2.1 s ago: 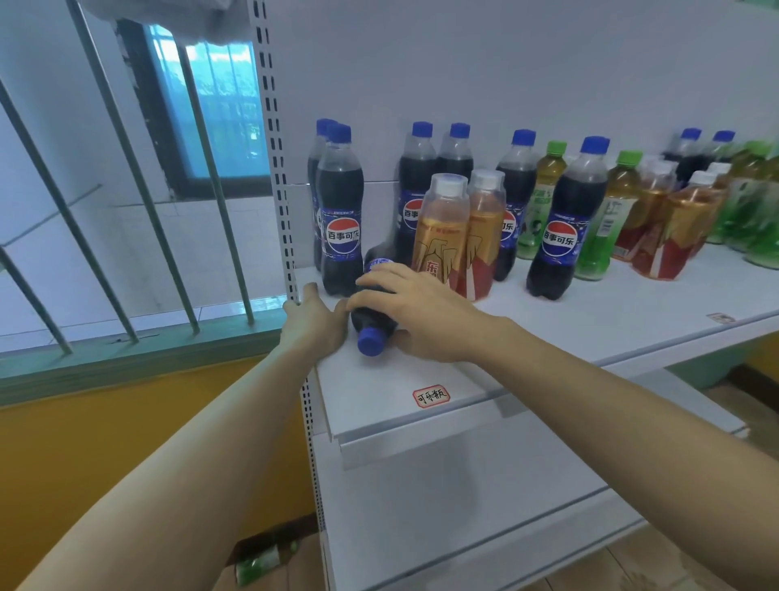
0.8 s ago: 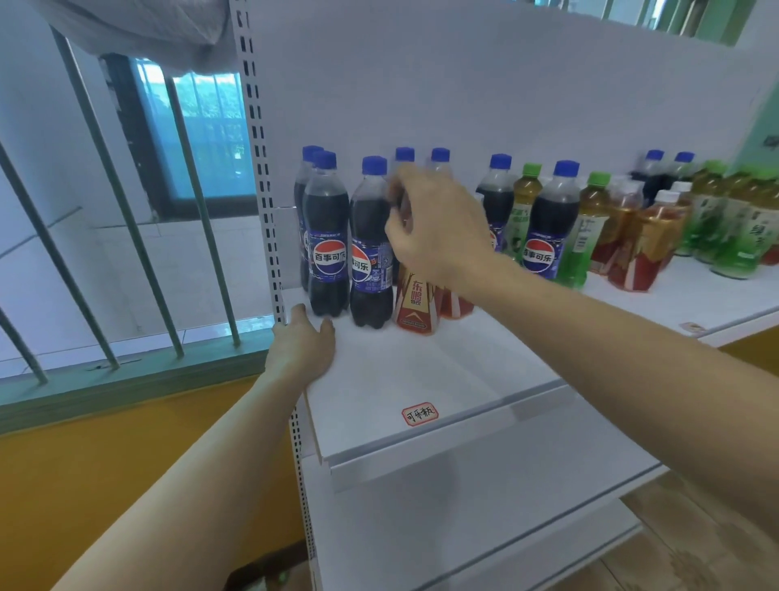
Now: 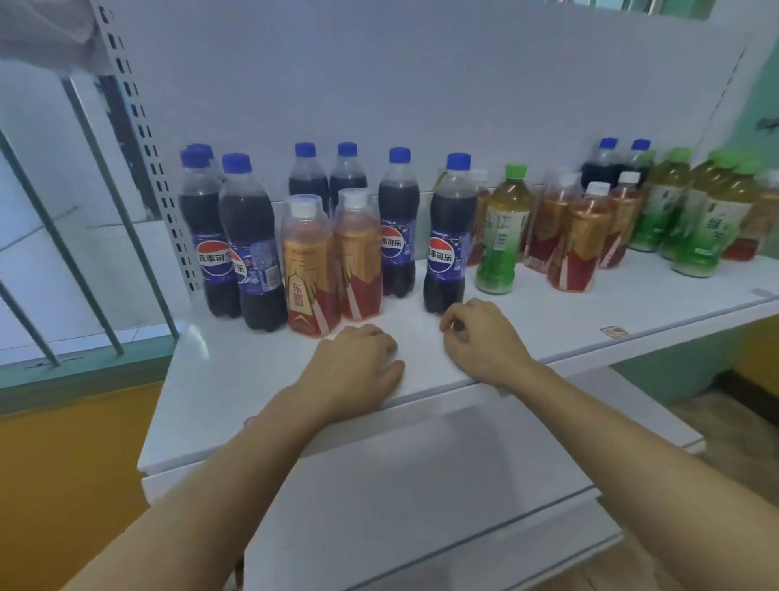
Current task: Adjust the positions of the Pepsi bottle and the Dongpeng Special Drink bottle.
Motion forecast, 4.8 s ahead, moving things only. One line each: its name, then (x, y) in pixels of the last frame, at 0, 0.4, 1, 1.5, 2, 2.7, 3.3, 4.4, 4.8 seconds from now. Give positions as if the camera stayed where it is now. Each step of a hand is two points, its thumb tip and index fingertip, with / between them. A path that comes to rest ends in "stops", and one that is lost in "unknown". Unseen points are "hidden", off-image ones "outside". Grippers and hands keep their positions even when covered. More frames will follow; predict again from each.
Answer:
Pepsi bottle: (635, 166) (635, 166) (635, 166) (635, 166) (635, 166) (642, 196) (673, 168) (282, 247) (223, 264)
left hand: (403, 359)/(393, 345) (485, 337)/(466, 326) (542, 312)/(536, 301) (627, 316)/(620, 303) (647, 244)/(589, 216) (643, 243)/(617, 246) (691, 218)/(657, 182) (338, 308)/(265, 280) (283, 323)/(217, 296)
right hand: (450, 334)/(444, 330) (541, 316)/(531, 309) (595, 310)/(584, 306) (643, 288)/(633, 286) (674, 174)/(668, 180) (641, 156)/(641, 153) (698, 94)/(688, 96) (273, 145)/(257, 141) (200, 185)/(195, 189)

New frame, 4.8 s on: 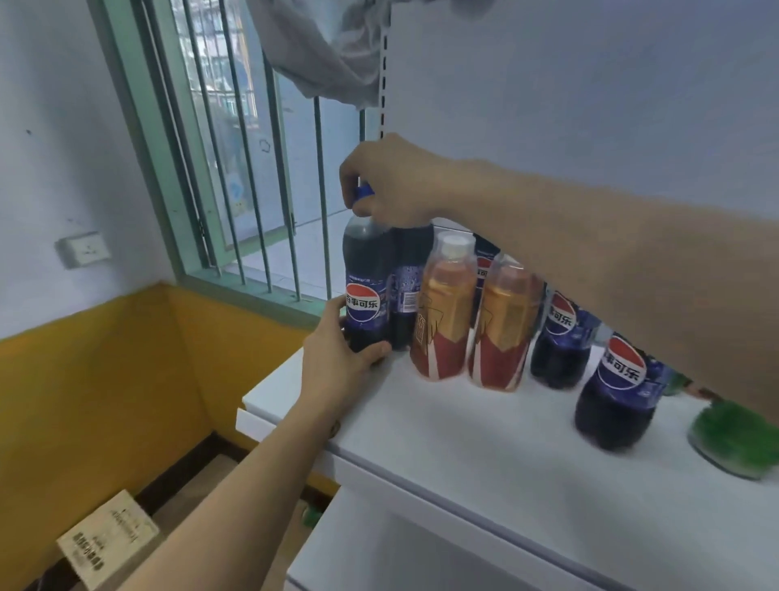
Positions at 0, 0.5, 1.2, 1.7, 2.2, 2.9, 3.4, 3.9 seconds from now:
Pepsi bottle: outside outside outside outside outside (716, 306) (398, 295) (385, 296)
left hand: (390, 346)/(353, 298) (368, 345)/(341, 319) outside outside outside (698, 420)/(622, 343) (423, 373)/(370, 324) (415, 372)/(358, 327)
right hand: (359, 205)/(355, 208) (392, 179)/(384, 146) outside outside outside outside (377, 210)/(382, 205) (455, 180)/(453, 178)

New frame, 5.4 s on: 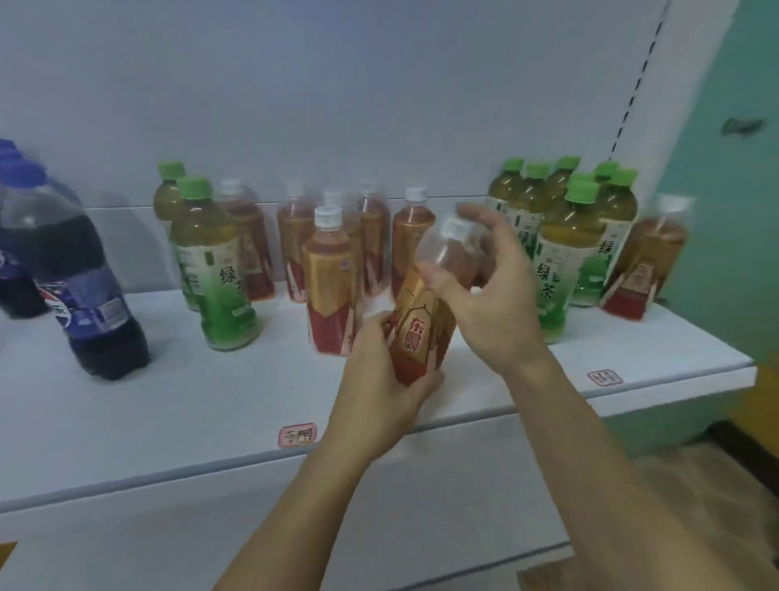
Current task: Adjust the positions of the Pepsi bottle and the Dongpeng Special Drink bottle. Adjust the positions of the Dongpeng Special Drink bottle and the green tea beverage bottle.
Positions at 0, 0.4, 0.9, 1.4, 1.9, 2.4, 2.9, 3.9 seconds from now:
Dongpeng drink bottle: (431, 305) (411, 269) (420, 264) stops
Dongpeng drink bottle: outside outside outside outside outside outside (304, 303) hidden
left hand: (443, 374)/(407, 316) (432, 321)/(392, 298) (369, 407)/(364, 362) outside outside outside (313, 374)/(268, 310) (254, 284)/(163, 241)
right hand: (423, 268)/(455, 215) (404, 258)/(409, 201) (382, 334)/(390, 299) outside outside outside (268, 260)/(322, 219) (309, 252)/(321, 221)

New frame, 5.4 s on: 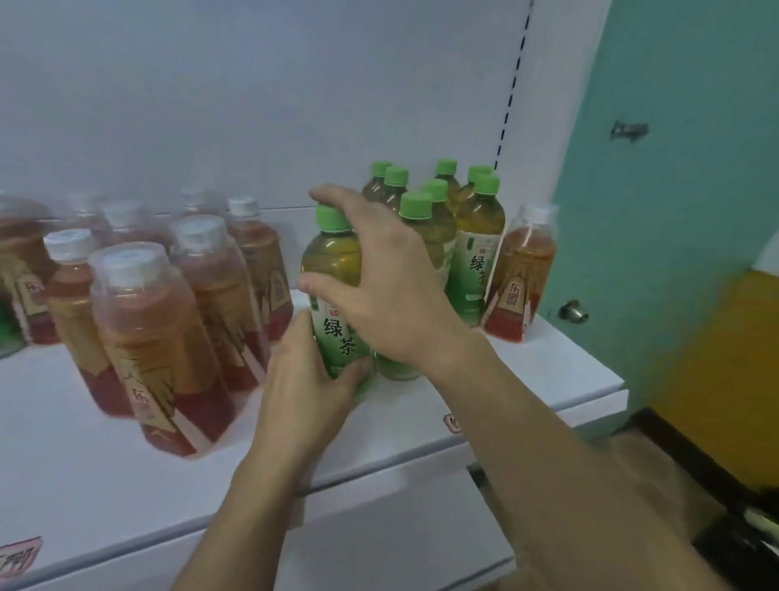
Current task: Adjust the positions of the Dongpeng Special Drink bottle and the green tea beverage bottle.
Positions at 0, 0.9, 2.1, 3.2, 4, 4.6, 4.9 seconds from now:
Dongpeng drink bottle: (521, 273) (516, 277) outside outside outside hidden hidden
green tea bottle: outside outside outside outside (100, 377) (520, 291) (494, 285)
left hand: (371, 362)/(344, 326) (501, 372)/(479, 332) outside outside (89, 510)/outside (551, 369)/(496, 301) (535, 363)/(472, 301)
right hand: (299, 279)/(316, 192) (499, 257)/(540, 224) outside outside (26, 253)/(130, 188) (520, 277)/(544, 216) (499, 289)/(523, 216)

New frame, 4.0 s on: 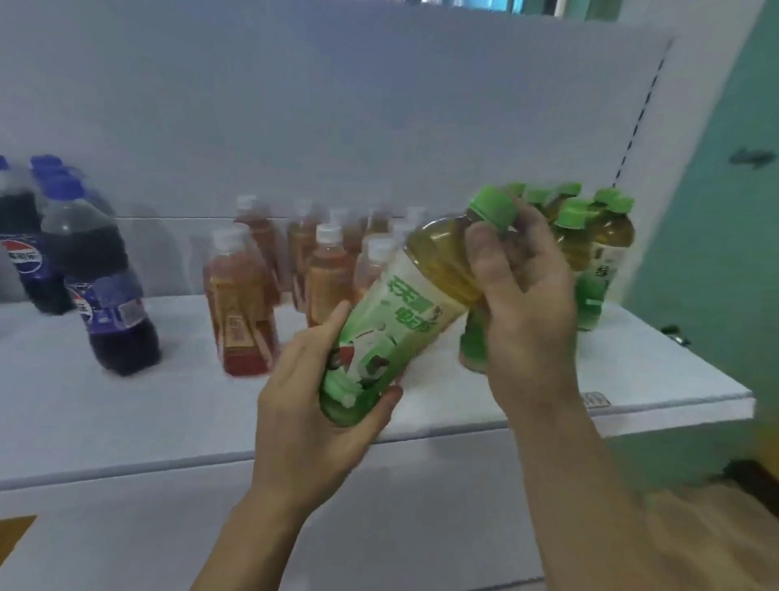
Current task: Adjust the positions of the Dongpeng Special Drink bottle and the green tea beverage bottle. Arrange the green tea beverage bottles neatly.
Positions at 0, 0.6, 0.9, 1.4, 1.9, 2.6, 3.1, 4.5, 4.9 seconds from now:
green tea bottle: (408, 311) (680, 295) (645, 290) (623, 289) stops
green tea bottle: (572, 199) (572, 199) (572, 199) (572, 199) (572, 199) (572, 199) (580, 219) (623, 231) (623, 231)
left hand: (396, 391)/(346, 306) (693, 366)/(639, 302) (670, 362)/(610, 303) (642, 360)/(587, 312) (622, 346)/(613, 340) (658, 300)/(633, 280) (624, 304)/(599, 274) (620, 291)/(588, 266) (611, 288)/(591, 277)
right hand: (469, 227)/(482, 198) (674, 281)/(697, 232) (647, 291)/(670, 233) (629, 314)/(661, 243) (648, 312)/(655, 249) (635, 243)/(622, 219) (601, 269)/(583, 243) (624, 177)/(593, 177) (580, 202)/(572, 198)

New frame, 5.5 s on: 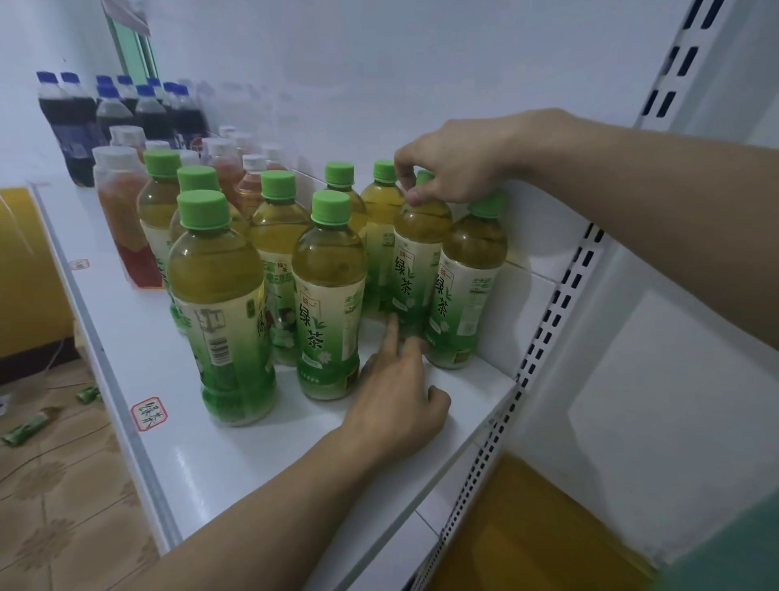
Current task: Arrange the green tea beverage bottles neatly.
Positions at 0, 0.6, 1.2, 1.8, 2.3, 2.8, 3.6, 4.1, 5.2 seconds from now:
green tea bottle: (381, 238) (380, 240) (383, 242) (339, 246) stops
green tea bottle: (329, 296) (329, 296) (329, 296) (329, 296) (365, 285) (423, 294) (423, 314) stops
green tea bottle: (347, 201) (347, 201) (347, 201) (347, 201) (347, 201) (347, 201) (339, 250) (382, 255) (385, 286)
green tea bottle: (279, 266) (279, 266) (279, 266) (279, 266) (279, 266) (279, 266) (279, 266) (279, 266) (308, 253)
left hand: (436, 385)/(426, 341) (432, 383)/(424, 332) (431, 384)/(424, 333) (417, 420)/(418, 374) (375, 428)/(381, 375) (427, 437)/(442, 384) (361, 416)/(378, 357) (368, 400)/(378, 345) (357, 392)/(361, 354)
right hand: (405, 199)/(411, 190) (364, 182)/(392, 176) (374, 180)/(385, 176) (355, 103)/(362, 127) (356, 200)/(359, 201) (416, 216)/(415, 219) (307, 185)/(320, 183) (355, 162)/(359, 164) (287, 178)/(298, 177)

